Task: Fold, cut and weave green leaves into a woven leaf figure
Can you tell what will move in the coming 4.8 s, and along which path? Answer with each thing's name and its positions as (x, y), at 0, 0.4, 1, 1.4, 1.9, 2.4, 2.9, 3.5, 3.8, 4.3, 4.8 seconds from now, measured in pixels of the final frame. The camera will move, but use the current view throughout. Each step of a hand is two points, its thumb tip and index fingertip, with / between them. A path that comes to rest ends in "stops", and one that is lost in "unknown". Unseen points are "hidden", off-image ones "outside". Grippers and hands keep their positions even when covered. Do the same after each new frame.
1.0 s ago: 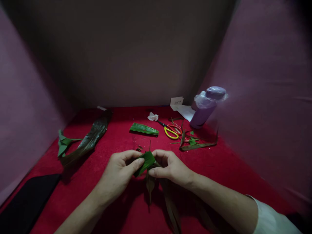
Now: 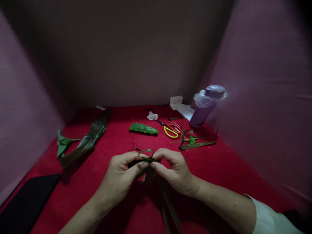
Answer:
partly woven green leaf figure with trailing strips: (148, 165) (148, 165) (148, 162) (147, 162) (142, 159) (143, 161) (143, 161) (144, 162) (142, 162) (143, 161) (145, 161)
left hand: (148, 162)/(151, 161) (147, 162)/(150, 165) (150, 162)/(152, 162) (146, 156)/(147, 161) (142, 153)/(142, 155) (143, 154)/(143, 155) (144, 154)/(143, 156) (143, 156)/(143, 161) (142, 154)/(139, 161) (144, 155)/(141, 157) (139, 147)/(147, 159)
right hand: (153, 164)/(153, 165) (152, 165)/(152, 168) (152, 162)/(152, 166) (162, 145)/(150, 160) (152, 165)/(155, 162) (157, 158)/(153, 160) (159, 156)/(155, 159) (162, 155)/(157, 156) (159, 157)/(152, 151) (153, 161)/(150, 158) (155, 160)/(149, 155)

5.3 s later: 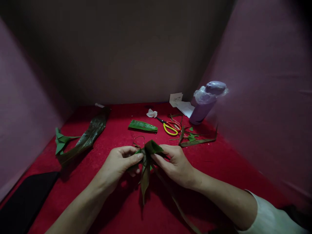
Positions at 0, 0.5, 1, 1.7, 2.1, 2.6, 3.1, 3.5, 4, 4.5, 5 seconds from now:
right hand: (154, 155)/(150, 158) (151, 154)/(146, 152) (152, 155)/(149, 154) (153, 153)/(148, 155) (154, 155)/(152, 158) (156, 156)/(156, 163) (155, 156)/(160, 163) (155, 157)/(156, 163) (154, 160)/(152, 163) (153, 162)/(152, 165) (153, 162)/(150, 161)

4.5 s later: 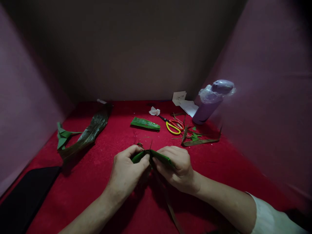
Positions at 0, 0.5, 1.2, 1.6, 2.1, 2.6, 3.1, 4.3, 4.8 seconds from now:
left hand: (150, 156)/(146, 159) (150, 153)/(146, 158) (149, 152)/(147, 152) (146, 150)/(151, 149) (148, 153)/(149, 147) (153, 156)/(157, 153) (151, 154)/(151, 156) (146, 150)/(146, 153) (149, 151)/(150, 151)
right hand: (157, 160)/(155, 163) (157, 160)/(154, 160) (156, 161)/(150, 153) (158, 161)/(152, 151) (155, 164)/(150, 149) (158, 152)/(159, 158) (160, 145)/(158, 154) (158, 150)/(155, 152) (152, 155)/(154, 160)

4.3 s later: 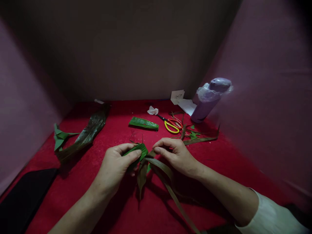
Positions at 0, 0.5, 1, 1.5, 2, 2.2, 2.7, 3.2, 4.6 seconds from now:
partly woven green leaf figure with trailing strips: (144, 159) (148, 158) (140, 153) (142, 153) (143, 154) (144, 154) (142, 153) stops
left hand: (143, 150)/(143, 153) (147, 151)/(148, 151) (138, 144)/(136, 144) (142, 147)/(140, 149) (144, 149)/(143, 149) (145, 150)/(144, 150) (144, 149)/(142, 149) stops
right hand: (156, 149)/(153, 152) (149, 155)/(152, 159) (153, 156)/(157, 158) (149, 163)/(149, 162) (149, 160)/(146, 160) (150, 162)/(145, 160) (150, 154)/(148, 153) (146, 152)/(149, 147) (143, 150)/(148, 152)

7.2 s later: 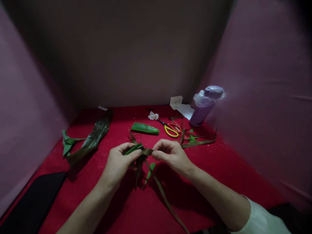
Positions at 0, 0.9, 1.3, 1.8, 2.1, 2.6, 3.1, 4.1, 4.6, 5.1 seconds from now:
partly woven green leaf figure with trailing strips: (142, 153) (145, 155) (145, 155) (142, 154) (143, 155) (143, 156) (144, 157) (148, 158) (147, 157) (145, 157)
left hand: (143, 149)/(141, 149) (147, 154)/(144, 155) (146, 153)/(143, 154) (143, 152)/(140, 152) (147, 153)/(143, 154) (146, 154)/(143, 154) (149, 157)/(146, 157) (153, 163)/(150, 163) (149, 160)/(146, 158) (148, 160)/(146, 158)
right hand: (152, 153)/(155, 155) (152, 150)/(152, 151) (156, 152)/(155, 152) (142, 173)/(147, 155) (152, 159)/(146, 157) (153, 154)/(148, 150) (150, 158)/(146, 155) (157, 155)/(154, 156) (156, 155)/(153, 156) (152, 157)/(148, 156)

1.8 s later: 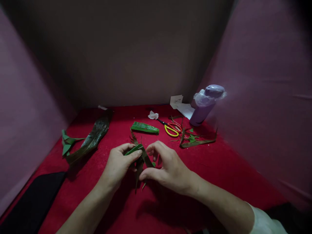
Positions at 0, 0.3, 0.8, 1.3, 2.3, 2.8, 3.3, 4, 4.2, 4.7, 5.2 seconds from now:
partly woven green leaf figure with trailing strips: (141, 154) (143, 154) (142, 156) (144, 157) (148, 158) (147, 157) (144, 157) (145, 158) stops
left hand: (143, 151)/(140, 152) (146, 153)/(142, 154) (146, 154)/(142, 153) (148, 157)/(146, 156) (152, 163)/(149, 163) (149, 159)/(145, 158) (148, 160)/(146, 157) (147, 161)/(146, 158) (148, 161)/(147, 158) stops
right hand: (141, 173)/(146, 155) (151, 159)/(146, 157) (153, 154)/(148, 149) (149, 158)/(145, 154) (156, 155)/(154, 156) (156, 155)/(152, 155) (152, 157)/(148, 156) (152, 158)/(151, 159) stops

